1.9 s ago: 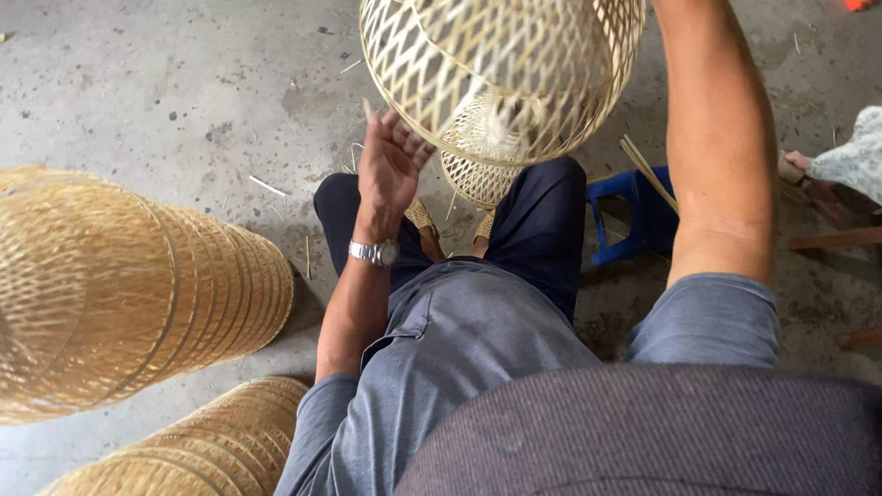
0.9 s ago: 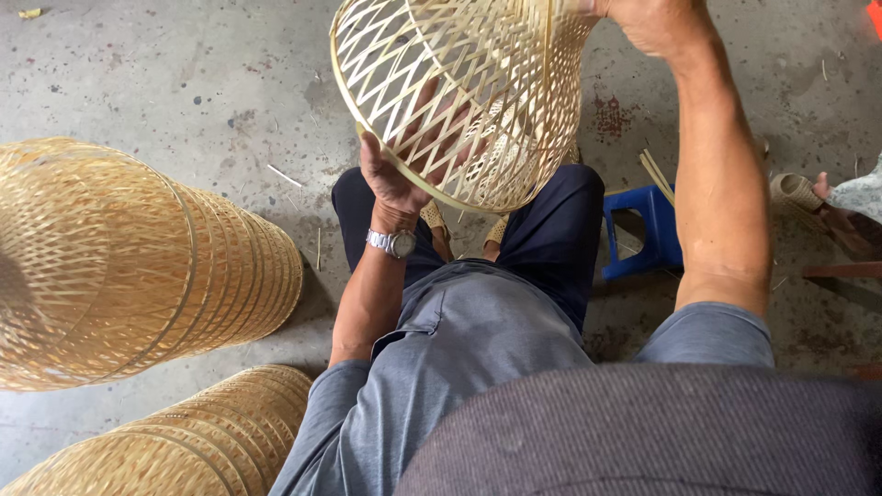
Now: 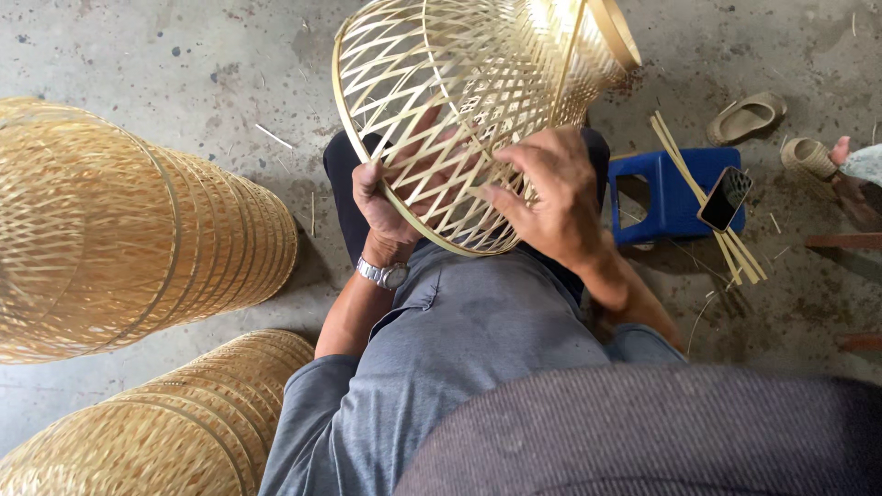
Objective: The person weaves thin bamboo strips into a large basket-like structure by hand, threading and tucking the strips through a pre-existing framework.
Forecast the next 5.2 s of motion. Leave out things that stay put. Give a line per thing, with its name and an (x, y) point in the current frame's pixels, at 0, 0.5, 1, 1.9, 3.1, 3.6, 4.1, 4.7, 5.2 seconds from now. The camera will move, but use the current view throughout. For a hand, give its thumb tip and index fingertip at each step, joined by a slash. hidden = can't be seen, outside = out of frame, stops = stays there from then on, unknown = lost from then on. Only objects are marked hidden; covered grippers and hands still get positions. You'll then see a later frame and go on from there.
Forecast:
woven bamboo lampshade basket: (475, 110) (475, 110) (496, 104) (483, 58) (512, 62) (509, 63) (506, 60) (494, 51) (485, 14)
thin bamboo strip: (568, 62) (585, 63) (632, 50) outside (558, 12) (574, 13) (562, 21) (622, 7) (656, 126)
left hand: (375, 160)/(435, 109) (382, 177)/(445, 124) (390, 188)/(451, 122) (349, 78)/(366, 72) (453, 95)/(444, 76) (451, 95)/(446, 81) (462, 76)/(457, 65) (331, 46)/(350, 33) (346, 75)/(347, 52)
right hand: (482, 187)/(504, 162) (472, 199)/(501, 175) (531, 175)/(566, 143) (612, 33)/(616, 11) (568, 37)/(579, 38) (577, 52)/(595, 42) (566, 61)/(582, 55) (588, 75)/(603, 60) (561, 89)/(590, 63)

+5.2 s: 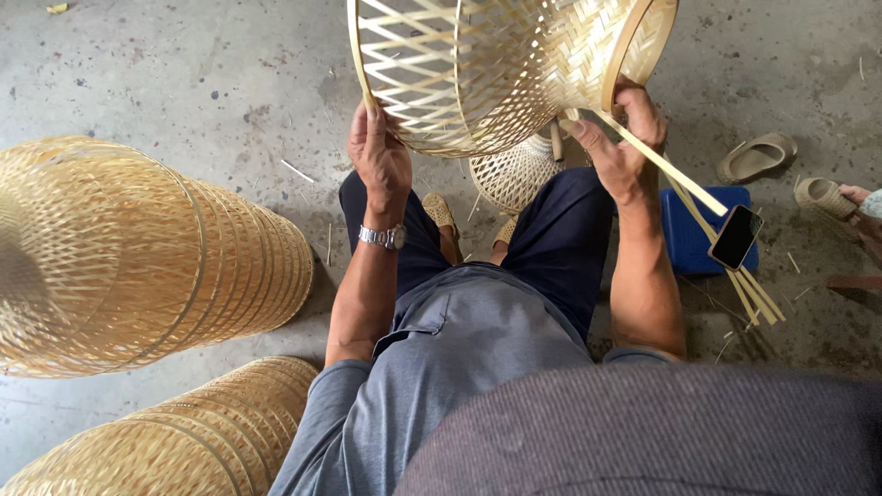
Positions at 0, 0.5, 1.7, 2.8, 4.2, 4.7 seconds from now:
woven bamboo lampshade basket: (499, 62) (509, 59) (466, 40) (461, 44) (435, 42) (440, 38)
thin bamboo strip: (659, 161) (650, 192) (639, 97) (634, 99) (617, 149) (678, 122)
left hand: (373, 114)/(375, 95) (372, 117)/(386, 107) (368, 107)/(369, 85) (373, 127)/(376, 107) (299, 98)/(289, 69) (307, 84)/(325, 66)
right hand: (568, 128)/(596, 105) (583, 117)/(603, 122) (514, 76)/(516, 61) (495, 60)/(498, 45) (660, 28)/(641, 46) outside/(569, 4)

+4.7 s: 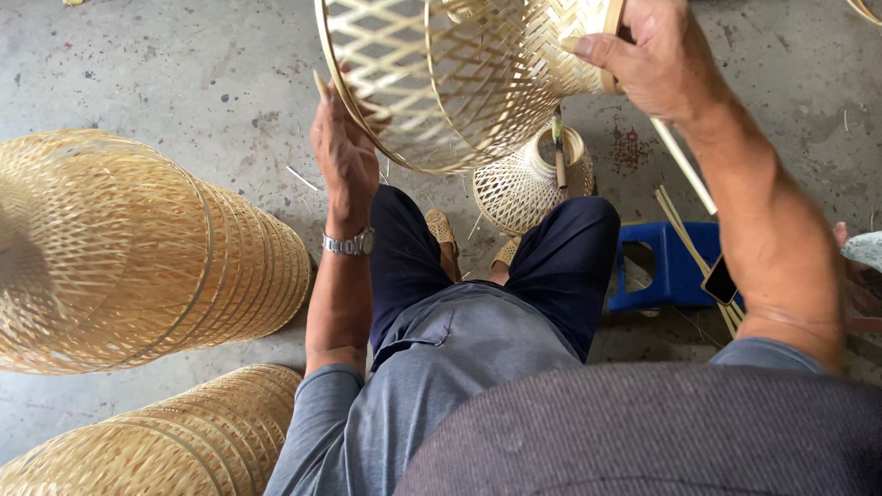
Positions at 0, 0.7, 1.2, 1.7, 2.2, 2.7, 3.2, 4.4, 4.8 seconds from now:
woven bamboo lampshade basket: (462, 69) (406, 34) (407, 42) (410, 44) (362, 38) (369, 41) (381, 42) (483, 56) (529, 40)
thin bamboo strip: (681, 163) (634, 33) (625, 46) (634, 73) (627, 41) (632, 39) (617, 58) hidden hidden
left hand: (329, 101)/(347, 86) (301, 63)/(286, 24) (305, 78)/(290, 38) (296, 83)/(283, 42) (238, 65)/(226, 23) (235, 66)/(228, 29) (247, 80)/(239, 43) (338, 54)/(340, 33) (323, 80)/(311, 73)
right hand: (578, 42)/(585, 48) (508, 75)/(517, 57) (452, 66)/(455, 55) (475, 65)/(468, 63) (450, 106)/(455, 102) (431, 62)/(431, 54) (422, 73)/(433, 80) (609, 1)/outside (659, 0)/outside

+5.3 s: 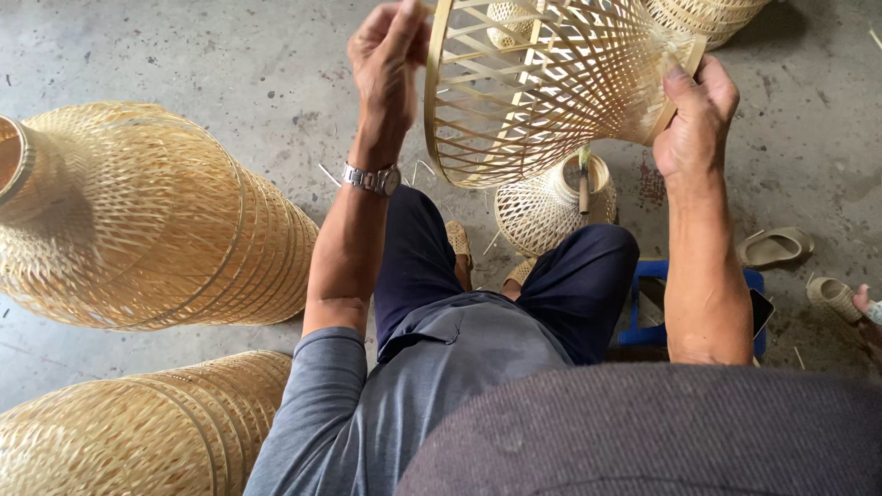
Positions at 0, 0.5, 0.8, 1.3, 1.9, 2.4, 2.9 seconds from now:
left hand: (399, 15)/(416, 21) (390, 83)/(387, 61) (427, 82)/(427, 55) (456, 84)/(444, 73) (431, 91)/(423, 55) (416, 107)/(407, 73) (402, 83)/(415, 71)
right hand: (671, 68)/(669, 52) (668, 73)/(670, 51) (661, 75)/(664, 56) (666, 79)/(669, 63) (675, 92)/(678, 86) (655, 108)/(658, 98) (606, 132)/(619, 126)

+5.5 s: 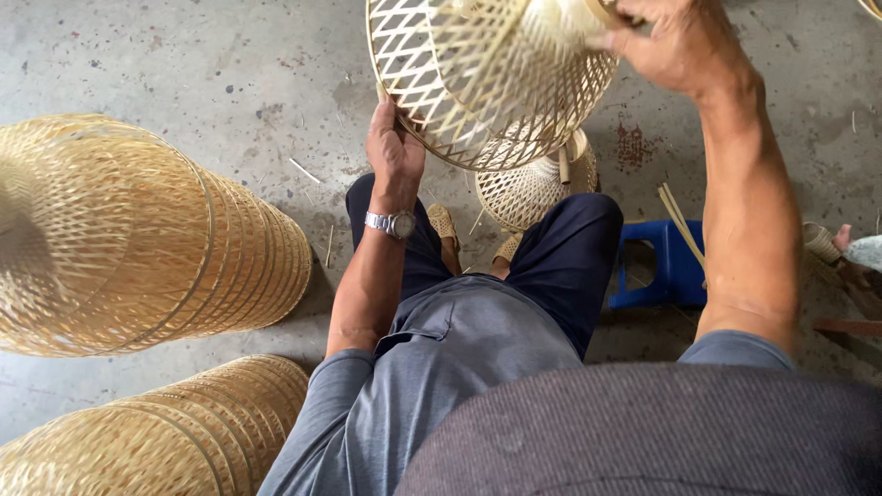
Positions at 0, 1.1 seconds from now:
woven bamboo lampshade basket: (496, 66) (532, 93)
left hand: (381, 98)/(393, 91) (424, 138)/(438, 131)

